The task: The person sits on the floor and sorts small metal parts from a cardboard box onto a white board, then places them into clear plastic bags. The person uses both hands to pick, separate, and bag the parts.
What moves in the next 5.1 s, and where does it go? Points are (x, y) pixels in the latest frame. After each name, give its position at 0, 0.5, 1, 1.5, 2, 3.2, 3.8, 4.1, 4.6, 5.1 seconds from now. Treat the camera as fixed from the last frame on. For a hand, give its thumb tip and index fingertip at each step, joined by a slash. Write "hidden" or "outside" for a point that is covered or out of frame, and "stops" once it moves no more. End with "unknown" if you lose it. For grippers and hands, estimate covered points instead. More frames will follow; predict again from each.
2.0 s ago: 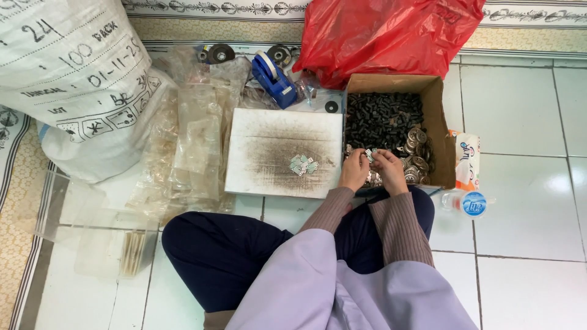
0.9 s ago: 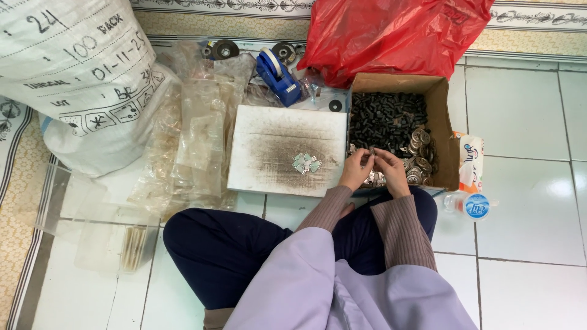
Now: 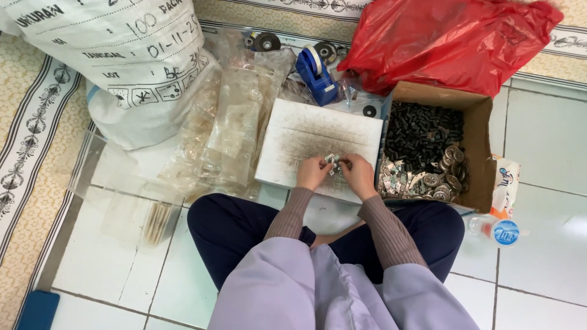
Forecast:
small metal plate: hidden hidden hidden hidden hidden hidden (416, 161) (413, 161) (407, 158) (347, 158)
left hand: (333, 166)/(327, 168) (339, 159)/(333, 160) (394, 176)/(394, 172) (384, 181)/(384, 185) (404, 170)/(401, 165) (405, 161)/(401, 163) (406, 170)/(402, 169) (409, 170)/(404, 168) (405, 161)/(402, 163) (349, 162)/(347, 164)
right hand: (341, 163)/(340, 160) (353, 153)/(352, 149) (400, 175)/(399, 173) (396, 177)/(394, 178) (406, 168)/(408, 166) (417, 163)/(419, 158) (422, 158)/(417, 162) (418, 158)/(416, 161) (413, 157)/(412, 156) (355, 162)/(354, 157)

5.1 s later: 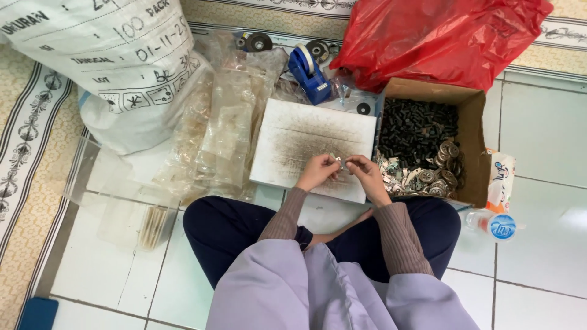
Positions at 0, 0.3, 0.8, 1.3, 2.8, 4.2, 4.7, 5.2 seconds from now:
pile of small metal plates: (327, 164) (327, 164) (330, 163) (326, 162) (341, 162) stops
small metal plate: (338, 160) (322, 160) hidden hidden hidden hidden hidden hidden
clear plastic bag: hidden hidden hidden hidden (225, 121) (221, 130) (215, 124) (208, 133)
left hand: (339, 164)/(338, 166) (324, 167)/(322, 168) (320, 161)/(315, 164) (318, 162)/(317, 160) (224, 164)/(223, 163) (176, 157)/(176, 153) (176, 157)/(174, 154) (223, 155)/(213, 145)
right hand: (346, 163)/(345, 159) (325, 161)/(324, 159) (337, 158)/(338, 155) (331, 160)/(329, 156) (233, 167)/(233, 148) (234, 166)/(237, 147) (226, 166)/(228, 152) (241, 144)/(234, 144)

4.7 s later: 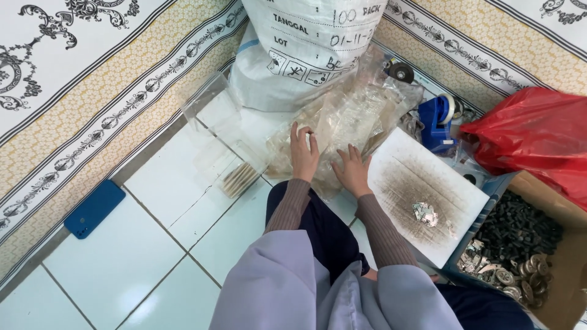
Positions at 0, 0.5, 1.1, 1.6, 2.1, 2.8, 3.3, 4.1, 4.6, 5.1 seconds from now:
pile of small metal plates: (425, 214) (425, 214) (425, 214) hidden hidden (415, 208) (424, 213) (448, 210) (449, 208) (431, 221)
clear plastic bag: (351, 124) (358, 131) (445, 218) (419, 164) (408, 190) (390, 166) (400, 193) (411, 196) (412, 194) (411, 190)
left hand: (312, 135)/(310, 131) (369, 158)/(365, 146) (424, 210)/(426, 207) (402, 176)/(401, 180) (421, 209)/(409, 193) (381, 162)/(382, 160) (420, 213)/(418, 210) (432, 205)/(427, 204) (437, 207)/(432, 206) (430, 193)/(428, 193)
right hand: (332, 162)/(338, 151) (384, 157)/(373, 152) (490, 216)/(483, 214) (436, 218)/(447, 197) (417, 203)/(413, 212) (415, 217)/(418, 201) (419, 218)/(424, 208) (443, 210)/(448, 201) (440, 209)/(448, 200) (442, 201)/(448, 188)

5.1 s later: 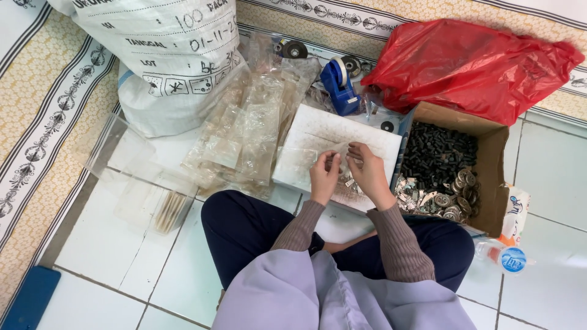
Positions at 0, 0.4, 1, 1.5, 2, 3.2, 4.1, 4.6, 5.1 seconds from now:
pile of small metal plates: (349, 180) (344, 167) (347, 174) (355, 175) (351, 182) (360, 157) hidden hidden hidden
clear plastic bag: (323, 159) (305, 147) (305, 156) (312, 155) (313, 156) (318, 160) (319, 146) (321, 149) (315, 154)
left hand: (338, 155)/(339, 155) (302, 134)/(304, 132) (327, 145)/(327, 144) (332, 157)/(332, 156) (333, 160)/(333, 158) (343, 163)/(342, 160) (315, 142)/(315, 141) (320, 145)/(320, 144) (324, 148)/(324, 147)
right hand: (349, 158)/(350, 144) (340, 170)/(346, 152) (352, 182)/(344, 168) (362, 189)/(350, 175) (348, 189)/(347, 172) (364, 159)/(363, 147) (332, 196)/(340, 174) (344, 207)/(336, 199) (345, 204)/(341, 201)

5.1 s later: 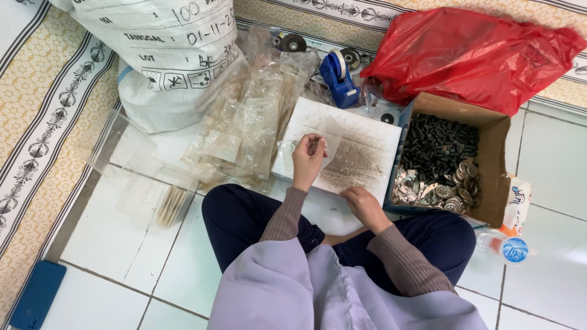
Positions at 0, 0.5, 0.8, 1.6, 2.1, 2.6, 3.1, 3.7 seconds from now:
pile of small metal plates: hidden (301, 153) (300, 154) hidden hidden (364, 173) (359, 168) hidden
clear plastic bag: (314, 147) (322, 152) (330, 146) (344, 132) (417, 124) (419, 123) (403, 128) (363, 166)
left hand: (322, 141)/(323, 140) (343, 150)/(343, 148) (337, 143)/(337, 142) (345, 133)/(344, 130) (351, 188)/(353, 150) (359, 174)/(347, 173) (356, 174)/(347, 150) (336, 159)/(347, 151)
right hand: (346, 197)/(341, 194) (353, 136)/(357, 128) (361, 134)/(360, 125) (351, 148)/(342, 152) (422, 137)/(398, 133) (444, 129)/(435, 130) (417, 139)/(394, 123) (373, 158)/(365, 146)

